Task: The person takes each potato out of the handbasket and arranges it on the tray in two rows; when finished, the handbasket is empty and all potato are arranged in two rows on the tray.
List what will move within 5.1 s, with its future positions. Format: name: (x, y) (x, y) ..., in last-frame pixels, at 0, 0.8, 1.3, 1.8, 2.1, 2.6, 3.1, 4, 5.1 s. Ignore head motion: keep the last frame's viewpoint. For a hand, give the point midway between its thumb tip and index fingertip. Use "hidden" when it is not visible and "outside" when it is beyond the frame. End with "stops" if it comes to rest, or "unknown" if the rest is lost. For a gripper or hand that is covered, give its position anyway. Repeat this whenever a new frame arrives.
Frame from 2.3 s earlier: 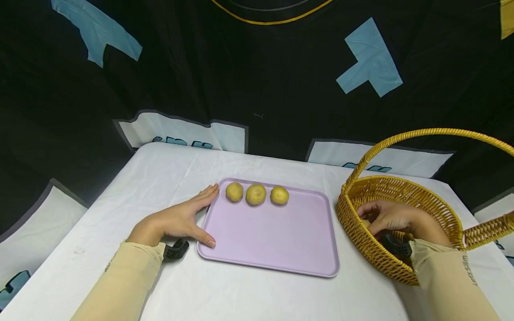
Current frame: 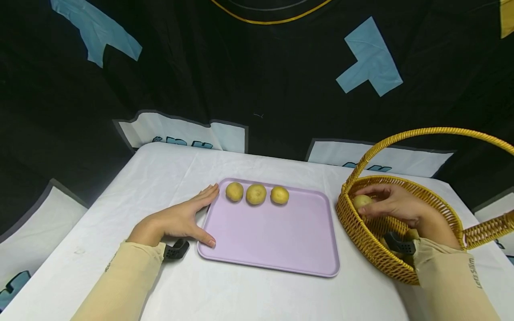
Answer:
small round potato: (362, 204) (364, 197) (347, 200) (316, 200) (312, 199) (302, 200) stops
right hand: (351, 202) (352, 196) (334, 199) (305, 199) (300, 197) (292, 197) stops

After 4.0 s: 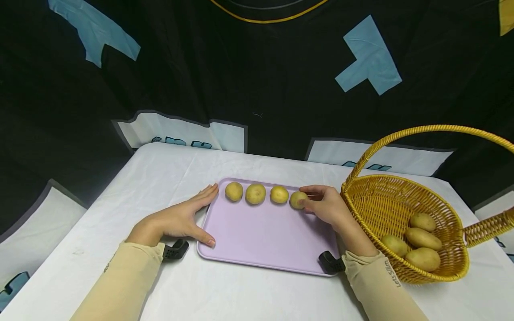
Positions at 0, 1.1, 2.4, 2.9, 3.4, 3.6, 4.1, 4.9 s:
oval yellow potato: (394, 246) (394, 246) (394, 246) (394, 246) (394, 246) (394, 246) (394, 246) (386, 239)
right hand: (293, 196) (293, 196) (301, 192) (327, 188) (363, 191) (366, 198) (365, 225) (370, 237)

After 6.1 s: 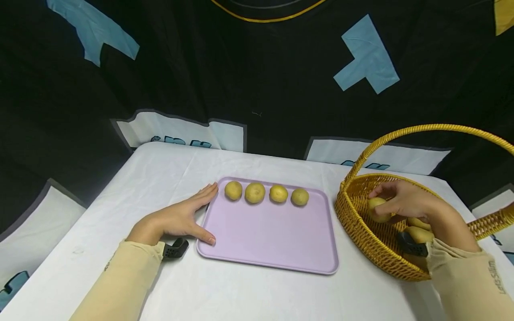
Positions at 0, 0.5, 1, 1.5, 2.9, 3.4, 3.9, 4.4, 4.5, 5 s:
oval yellow potato: (379, 210) (371, 191) (342, 188) (306, 195) (246, 211) (239, 217) (237, 218) (230, 217) stops
right hand: (362, 204) (355, 187) (327, 186) (294, 194) (236, 213) (228, 218) (226, 219) (223, 217) stops

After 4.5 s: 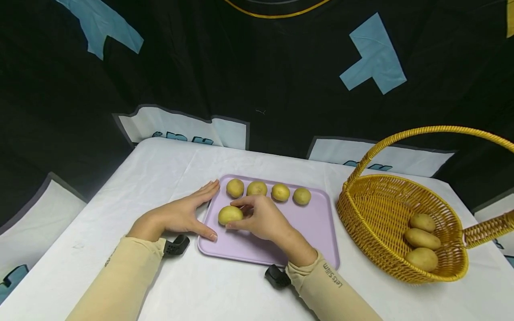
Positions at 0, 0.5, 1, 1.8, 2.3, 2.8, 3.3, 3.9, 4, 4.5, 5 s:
right hand: (224, 215) (224, 215) (223, 216) (225, 216) (225, 215) (232, 210) (239, 206) (257, 195) (261, 194) (294, 193) (340, 192)

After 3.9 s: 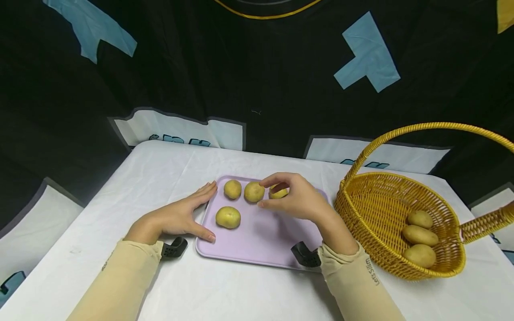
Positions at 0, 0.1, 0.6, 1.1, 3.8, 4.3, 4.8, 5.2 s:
plump tan potato: (419, 219) (419, 219) (419, 219) hidden (405, 212) (400, 207) (393, 201) (388, 196)
right hand: (254, 195) (258, 195) (291, 192) (337, 191) (390, 209) (384, 204) (377, 195) (370, 192)

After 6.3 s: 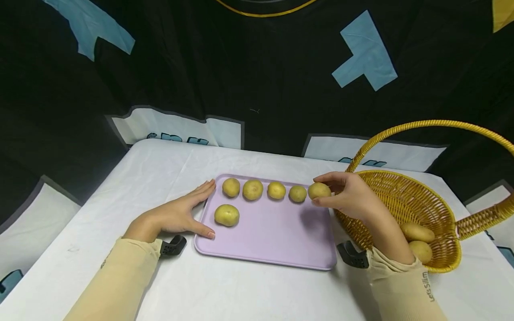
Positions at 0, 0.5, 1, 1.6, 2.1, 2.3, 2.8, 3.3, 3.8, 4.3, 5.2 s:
plump tan potato: (319, 193) (296, 195) (279, 202) (267, 212) (261, 215) (258, 216) stops
right hand: (307, 191) (284, 196) (268, 202) (256, 211) (250, 215) (248, 216) (245, 219) (245, 221) (244, 220) (245, 219) (251, 215)

